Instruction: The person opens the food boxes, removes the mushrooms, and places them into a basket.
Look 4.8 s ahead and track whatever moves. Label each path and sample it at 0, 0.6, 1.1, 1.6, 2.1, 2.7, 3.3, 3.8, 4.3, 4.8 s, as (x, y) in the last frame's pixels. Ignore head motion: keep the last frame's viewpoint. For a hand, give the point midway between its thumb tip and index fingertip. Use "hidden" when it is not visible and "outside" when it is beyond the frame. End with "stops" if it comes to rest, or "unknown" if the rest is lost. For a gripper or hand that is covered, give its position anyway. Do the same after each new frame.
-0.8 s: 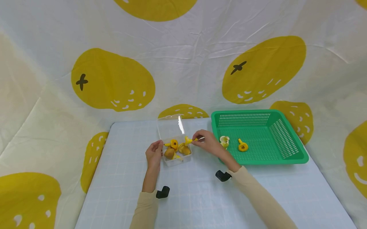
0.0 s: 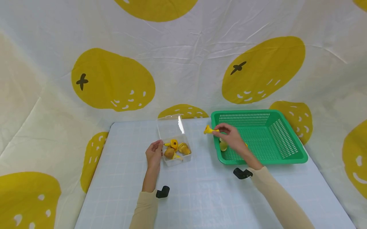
small yellow mushroom: (209, 130) (230, 129) (233, 134) (233, 139) (235, 147) stops
right hand: (214, 132) (234, 131) (238, 136) (235, 139) (225, 133) (205, 131) (183, 137) (169, 151) (169, 154) (173, 150)

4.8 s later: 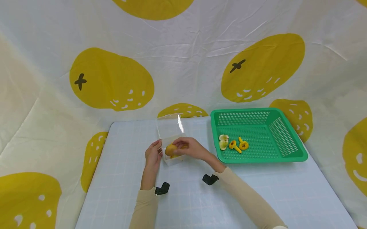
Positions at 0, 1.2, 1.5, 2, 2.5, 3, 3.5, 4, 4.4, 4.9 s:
brown-capped mushroom: (171, 150) (192, 133) (201, 129) (216, 121) (226, 119) (230, 122) (228, 129) (231, 133) stops
right hand: (172, 149) (196, 133) (205, 129) (220, 122) (231, 119) (232, 122) (230, 129) (225, 126) (220, 123) (205, 125)

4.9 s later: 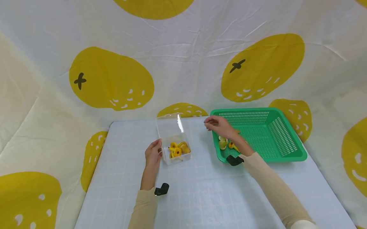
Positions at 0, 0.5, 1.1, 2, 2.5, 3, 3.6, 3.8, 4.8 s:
small yellow mushroom: (177, 152) (177, 152) (177, 152) (176, 152) (180, 144) (192, 135) (219, 126) (227, 128) (238, 136)
right hand: (205, 125) (189, 131) (173, 144) (173, 151) (181, 144) (194, 135) (222, 127) (231, 128) (241, 136)

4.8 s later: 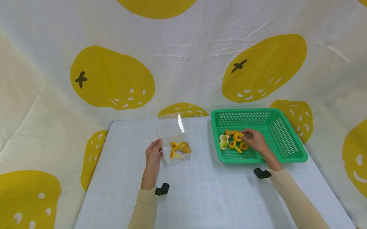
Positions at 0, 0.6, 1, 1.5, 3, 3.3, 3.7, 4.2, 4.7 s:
right hand: (242, 136) (236, 133) (226, 131) (210, 131) (175, 148) (176, 149) (176, 150) (175, 147) (175, 141)

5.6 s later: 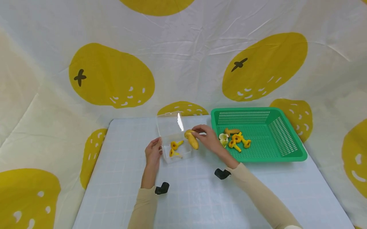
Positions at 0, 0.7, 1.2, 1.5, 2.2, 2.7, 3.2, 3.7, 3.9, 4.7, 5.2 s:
large tan thick-stemmed mushroom: (192, 139) (211, 135) (226, 135) (235, 136) (239, 145) stops
right hand: (191, 132) (214, 129) (231, 128) (239, 130) (243, 139) (241, 136) (231, 132) (216, 127) (211, 127) (186, 133) (173, 141)

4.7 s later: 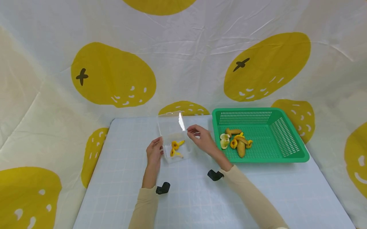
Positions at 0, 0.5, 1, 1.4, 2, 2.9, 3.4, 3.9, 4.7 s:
small yellow mushroom: (174, 153) (174, 153) (172, 154) (173, 154) (172, 151) (175, 147) (183, 141) (197, 132) (221, 119)
right hand: (187, 132) (174, 141) (170, 150) (170, 150) (170, 149) (176, 147) (184, 140) (198, 131) (224, 118)

